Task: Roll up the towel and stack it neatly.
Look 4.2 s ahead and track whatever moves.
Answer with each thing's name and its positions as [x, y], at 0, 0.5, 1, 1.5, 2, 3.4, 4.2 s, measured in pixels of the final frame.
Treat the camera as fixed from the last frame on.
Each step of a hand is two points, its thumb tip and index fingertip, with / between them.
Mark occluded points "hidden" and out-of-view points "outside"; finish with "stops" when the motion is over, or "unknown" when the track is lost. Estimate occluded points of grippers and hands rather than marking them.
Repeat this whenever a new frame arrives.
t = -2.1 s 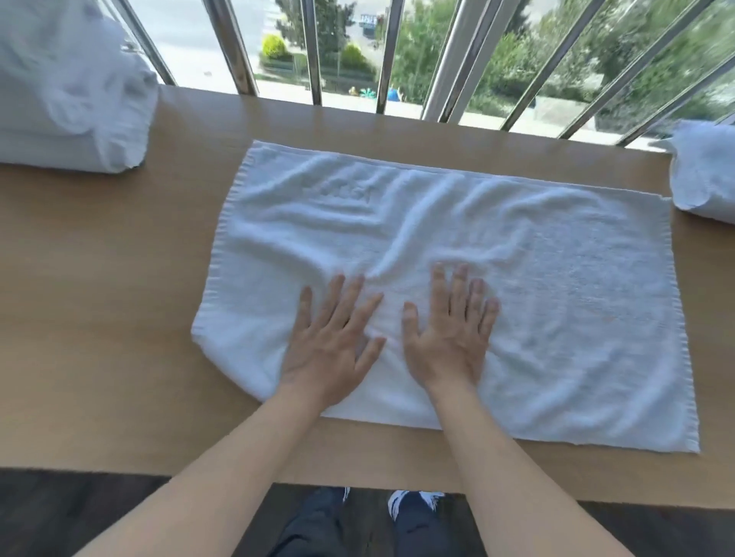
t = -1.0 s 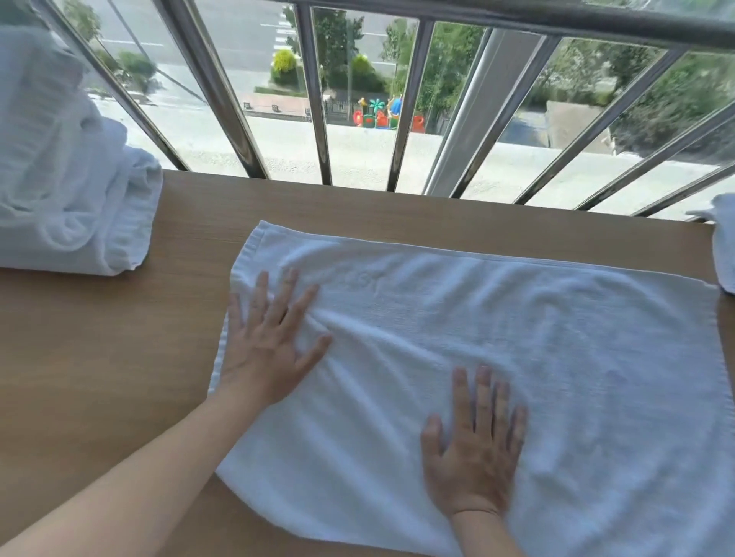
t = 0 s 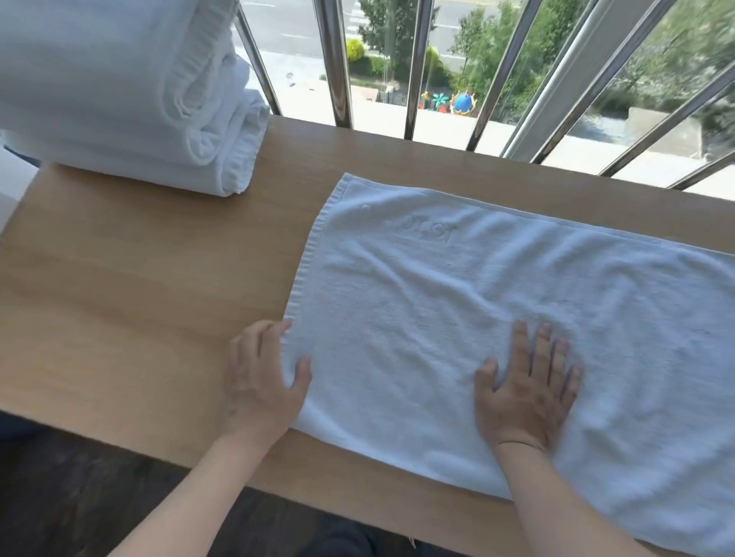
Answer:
white towel with embossed lettering: [528, 350] [526, 340] [518, 344] [518, 344] [518, 344] [518, 344] [550, 338]
left hand: [304, 355]/[292, 325] [404, 224]/[405, 187] [431, 350]/[426, 305] [377, 369]/[378, 323] [560, 406]/[566, 360] outside outside
right hand: [496, 362]/[526, 326] [493, 363]/[528, 325] [493, 363]/[526, 325] [495, 361]/[524, 325] [565, 400]/[581, 360] outside outside

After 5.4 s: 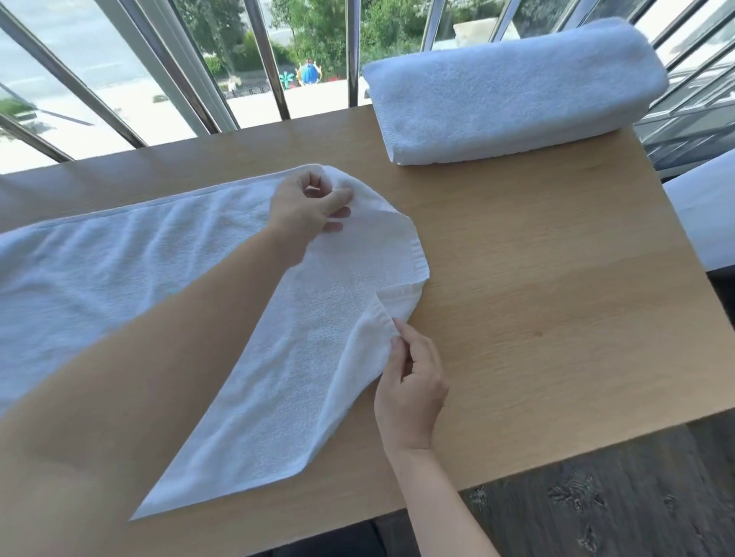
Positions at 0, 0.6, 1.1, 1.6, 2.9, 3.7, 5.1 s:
white towel with embossed lettering: [212, 316] [119, 369] [95, 370] [118, 359] [111, 369] [106, 350] [144, 349]
left hand: [351, 194]/[328, 194] outside/[3, 268] outside outside outside [29, 352]/[30, 303] outside
right hand: [401, 339]/[396, 319] [24, 410]/outside outside outside [25, 384]/[23, 351] [177, 341]/[189, 321] [31, 173]/[42, 177]

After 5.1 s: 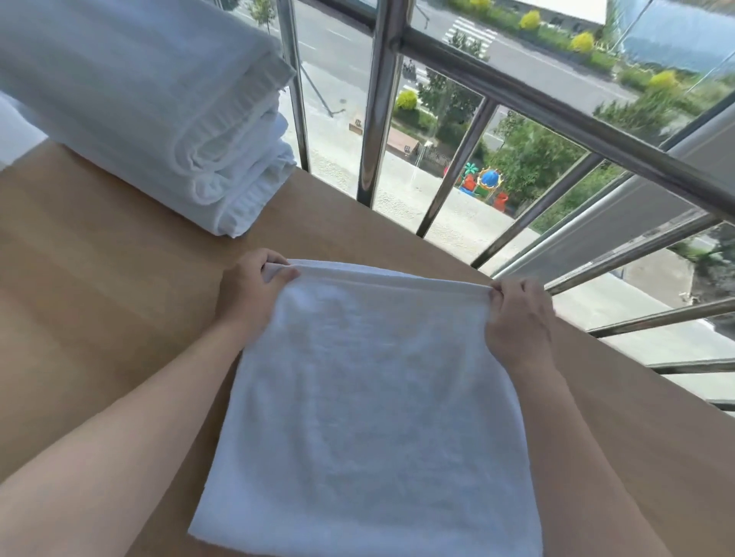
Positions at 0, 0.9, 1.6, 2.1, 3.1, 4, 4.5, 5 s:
white towel with embossed lettering: [373, 408] [381, 394] [374, 388] [387, 395] [387, 395] [385, 383] [390, 354] [376, 364]
left hand: [298, 267]/[289, 268] [362, 369]/[363, 321] [358, 373]/[371, 334] [337, 296]/[350, 261] [247, 490]/[286, 462] [220, 366]/[218, 355] [323, 246]/[316, 249] [342, 274]/[343, 255]
right hand: [500, 294]/[495, 295] [444, 336]/[460, 298] [384, 393]/[411, 353] [328, 433]/[375, 400] [330, 542]/[378, 510] [412, 543]/outside [497, 347]/[513, 383] [508, 346]/[513, 355]

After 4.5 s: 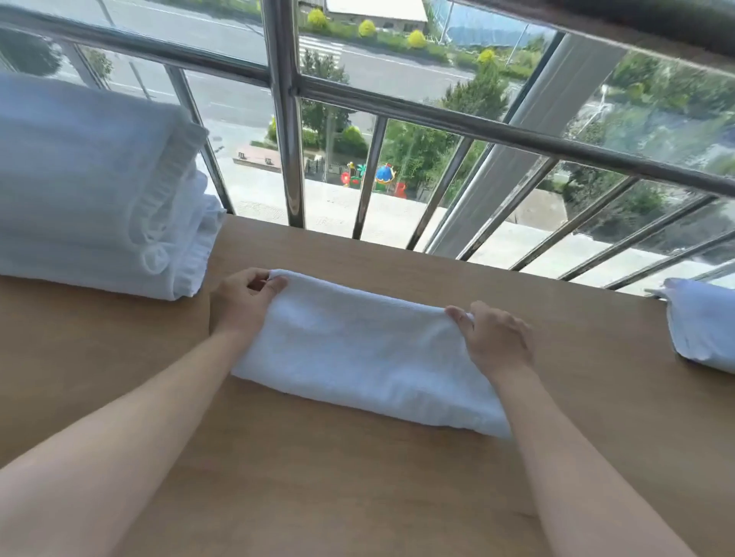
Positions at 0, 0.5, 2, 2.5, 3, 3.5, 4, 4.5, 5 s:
white towel with embossed lettering: [367, 350] [359, 365] [324, 295] outside [77, 157] [57, 156] [36, 131] stops
left hand: [284, 274]/[277, 279] [310, 292]/[303, 276] [284, 255]/[260, 221] outside outside outside outside outside [203, 366]/[238, 298]
right hand: [453, 303]/[474, 326] [460, 300]/[466, 305] [326, 254]/[358, 214] outside [123, 102]/[175, 96] [117, 123]/[140, 78] [8, 92]/[74, 71] [99, 137]/[157, 117] [225, 318]/[285, 267]

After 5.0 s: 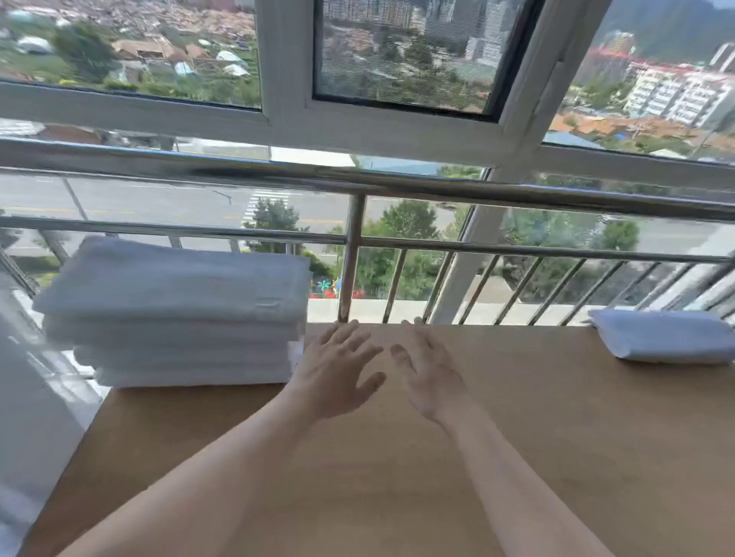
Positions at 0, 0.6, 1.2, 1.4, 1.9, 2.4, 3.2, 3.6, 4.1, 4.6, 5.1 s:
folded white towel: [666, 335] [666, 335] [666, 335] [666, 335] [666, 335] [664, 330] [704, 329] [690, 352] [568, 426] [396, 361] [265, 272]
left hand: [383, 375]/[379, 347] [577, 463]/[542, 429] [671, 402]/[635, 384] [686, 383]/[650, 369] [690, 355]/[670, 334] [676, 335]/[650, 332] [702, 312]/[667, 310] [701, 349]/[660, 347] [584, 448]/[537, 459] [375, 362]/[323, 380] [197, 236]/[128, 234]
right hand: [395, 345]/[405, 324] [626, 456]/[617, 422] [725, 412]/[716, 393] [725, 391]/[717, 376] [714, 356]/[710, 338] [697, 337]/[688, 329] [728, 309]/outside outside [618, 396]/[625, 387] [441, 320]/[450, 319] [292, 206]/[342, 209]

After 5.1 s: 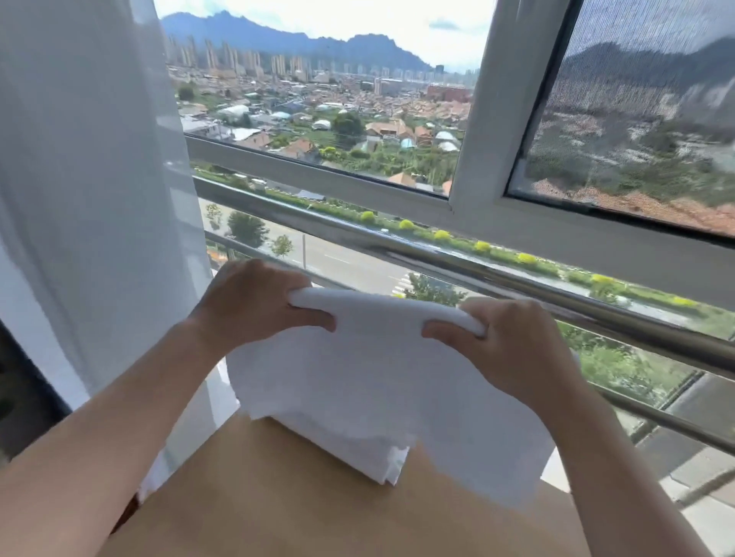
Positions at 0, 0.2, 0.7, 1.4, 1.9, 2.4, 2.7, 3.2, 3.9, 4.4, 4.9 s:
folded white towel: [385, 373] [360, 312] [335, 339] [333, 342] [333, 342] [333, 342] [333, 342] [333, 342] [333, 342] hidden hidden
left hand: [334, 323]/[286, 302] [315, 270]/[285, 251] [290, 320]/[274, 304] [298, 310]/[288, 315] [307, 315]/[316, 294] [308, 319]/[313, 295] [356, 373]/[369, 343] outside/[474, 552] outside outside outside
right hand: [430, 327]/[490, 343] [384, 271]/[433, 287] [342, 334]/[376, 348] [353, 321]/[374, 361] [371, 345]/[398, 335] [389, 355]/[414, 345] [371, 376]/[396, 360] outside outside outside outside

